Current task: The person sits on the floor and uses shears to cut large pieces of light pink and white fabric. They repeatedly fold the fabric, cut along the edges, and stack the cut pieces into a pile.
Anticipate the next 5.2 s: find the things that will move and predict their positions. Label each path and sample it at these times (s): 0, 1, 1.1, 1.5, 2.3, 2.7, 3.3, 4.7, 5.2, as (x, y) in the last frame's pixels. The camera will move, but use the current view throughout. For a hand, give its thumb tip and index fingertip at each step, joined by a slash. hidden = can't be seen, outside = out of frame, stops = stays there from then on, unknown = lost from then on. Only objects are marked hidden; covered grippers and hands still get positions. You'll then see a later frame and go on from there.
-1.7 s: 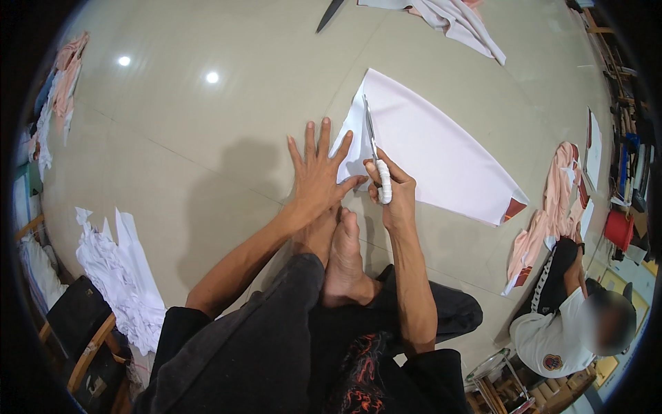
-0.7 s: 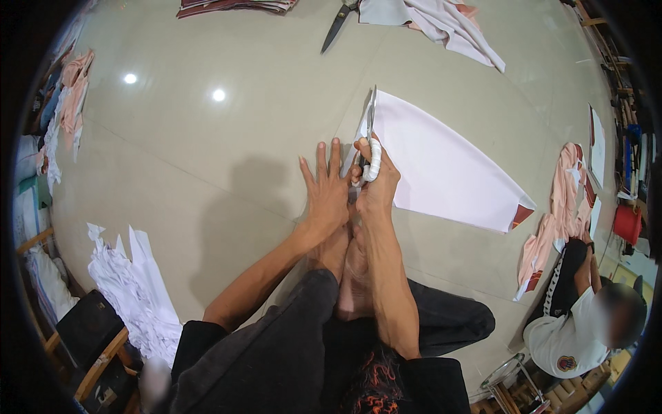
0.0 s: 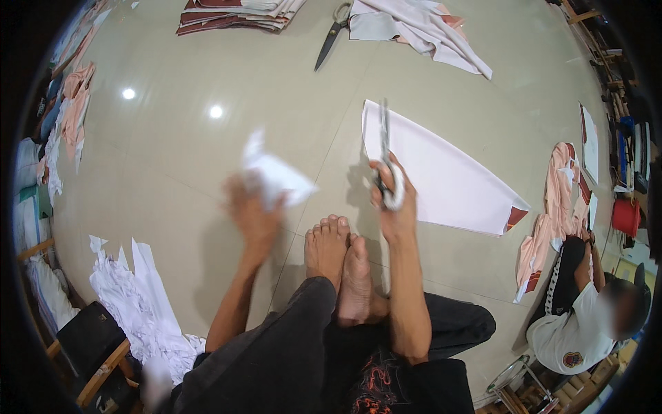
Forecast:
white-handled shears: (387, 166) (496, 263) (498, 274) (533, 251) (497, 245) (496, 266) stops
light pink fabric piece with maroon cuff: (443, 176) (426, 100) (410, 63) (385, 20) stops
light pink fabric piece with maroon cuff: (534, 259) (534, 259) (534, 259) (534, 259) (534, 259) (375, 138) (424, 197) (447, 169) (379, 198)
left hand: (282, 194)/(251, 171) (405, 10)/(399, 3) outside (416, 183)/(428, 148) (363, 162)/(359, 128) (376, 211)/(386, 200) (394, 197)/(395, 156) (412, 156)/(423, 142) (299, 118)/(300, 136)
right hand: (382, 169)/(385, 153) (477, 266)/(492, 260) (479, 274)/(494, 267) (515, 251)/(529, 249) (483, 257)/(496, 248) (432, 215)/(420, 213) (470, 259)/(479, 249) (437, 261)/(450, 251) (512, 275)/(503, 275)

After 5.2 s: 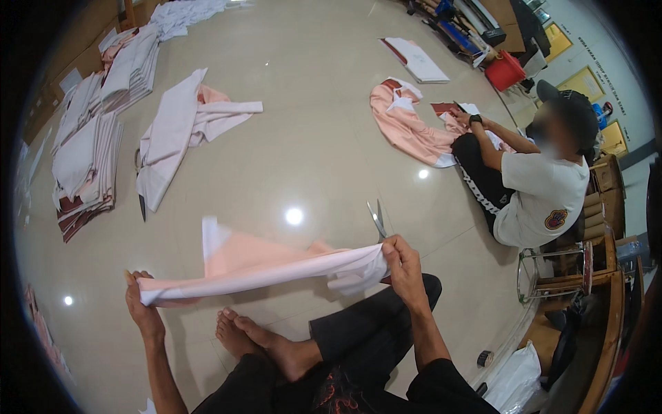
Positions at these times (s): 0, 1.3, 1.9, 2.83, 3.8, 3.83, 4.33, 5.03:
white-handled shears: (380, 226) (380, 226) (380, 226) (380, 226) (380, 226) (380, 226) (380, 226) (383, 252)
light pink fabric piece with maroon cuff: (264, 269) (275, 199) (280, 223) (273, 201) (274, 211) (274, 212) (271, 210) (270, 207)
left hand: (139, 274)/(152, 281) (228, 256)/(220, 230) (201, 175)/(196, 161) (211, 250)/(211, 254) (218, 272)/(213, 258) (218, 272)/(213, 259) (221, 271)/(210, 257) (237, 262)/(208, 243)
right hand: (382, 245)/(379, 250) (377, 206)/(377, 190) (359, 167)/(357, 156) (360, 184)/(361, 180) (364, 190)/(361, 180) (364, 190)/(361, 180) (364, 189)/(369, 180) (396, 256)/(406, 237)

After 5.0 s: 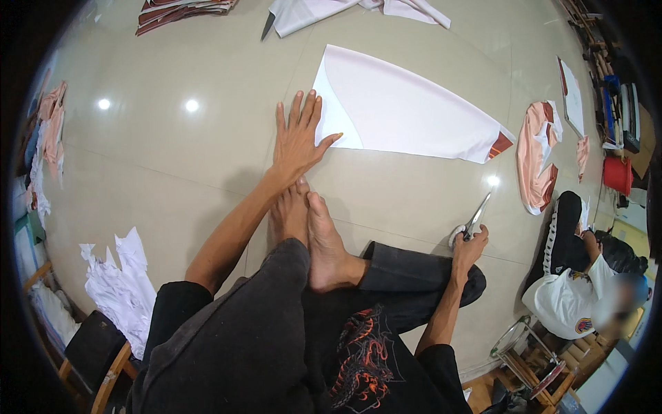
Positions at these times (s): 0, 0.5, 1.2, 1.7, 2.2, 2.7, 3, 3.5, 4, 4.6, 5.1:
white-handled shears: (470, 225) (402, 215) (380, 185) (384, 178) (381, 167) (373, 156) (367, 148) (358, 137) (348, 127) (332, 107) (322, 93)
white fabric scrap: hidden hidden (331, 118) (331, 118) (331, 118) (331, 118) (331, 118) (330, 118) (327, 113) (322, 106) (317, 88)
right hand: (466, 234)/(485, 226) (420, 226)/(406, 206) (378, 204)/(380, 180) (385, 197)/(385, 177) (381, 186)/(381, 166) (374, 175)/(374, 157) (369, 169)/(370, 151) (361, 156)/(363, 141) (351, 141)/(355, 129) (332, 118)/(339, 112) (323, 95)/(326, 93)

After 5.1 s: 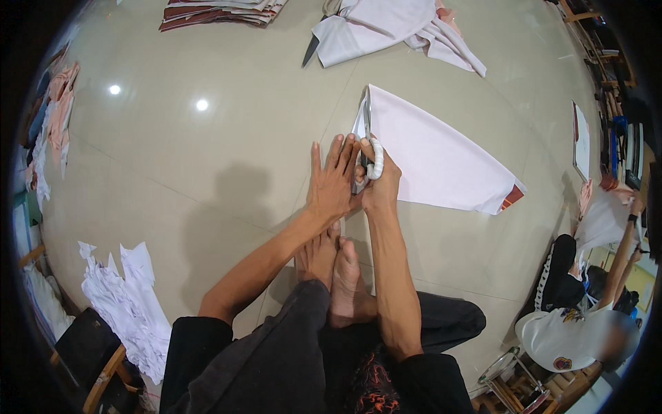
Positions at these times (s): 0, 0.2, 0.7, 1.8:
white-handled shears: (369, 145) (369, 137) (378, 178) hidden
light pink fabric piece with maroon cuff: (437, 157) (437, 157) (437, 157) (443, 84)
white fabric scrap: (359, 132) (359, 129) (196, 173) (120, 272)
left hand: (362, 187)/(357, 148) (361, 186)/(355, 149) (202, 181)/(169, 180) (472, 10)/(460, 4)
right hand: (365, 141)/(364, 136) (362, 136)/(363, 131) (370, 194)/(380, 173) (464, 244)/(469, 235)

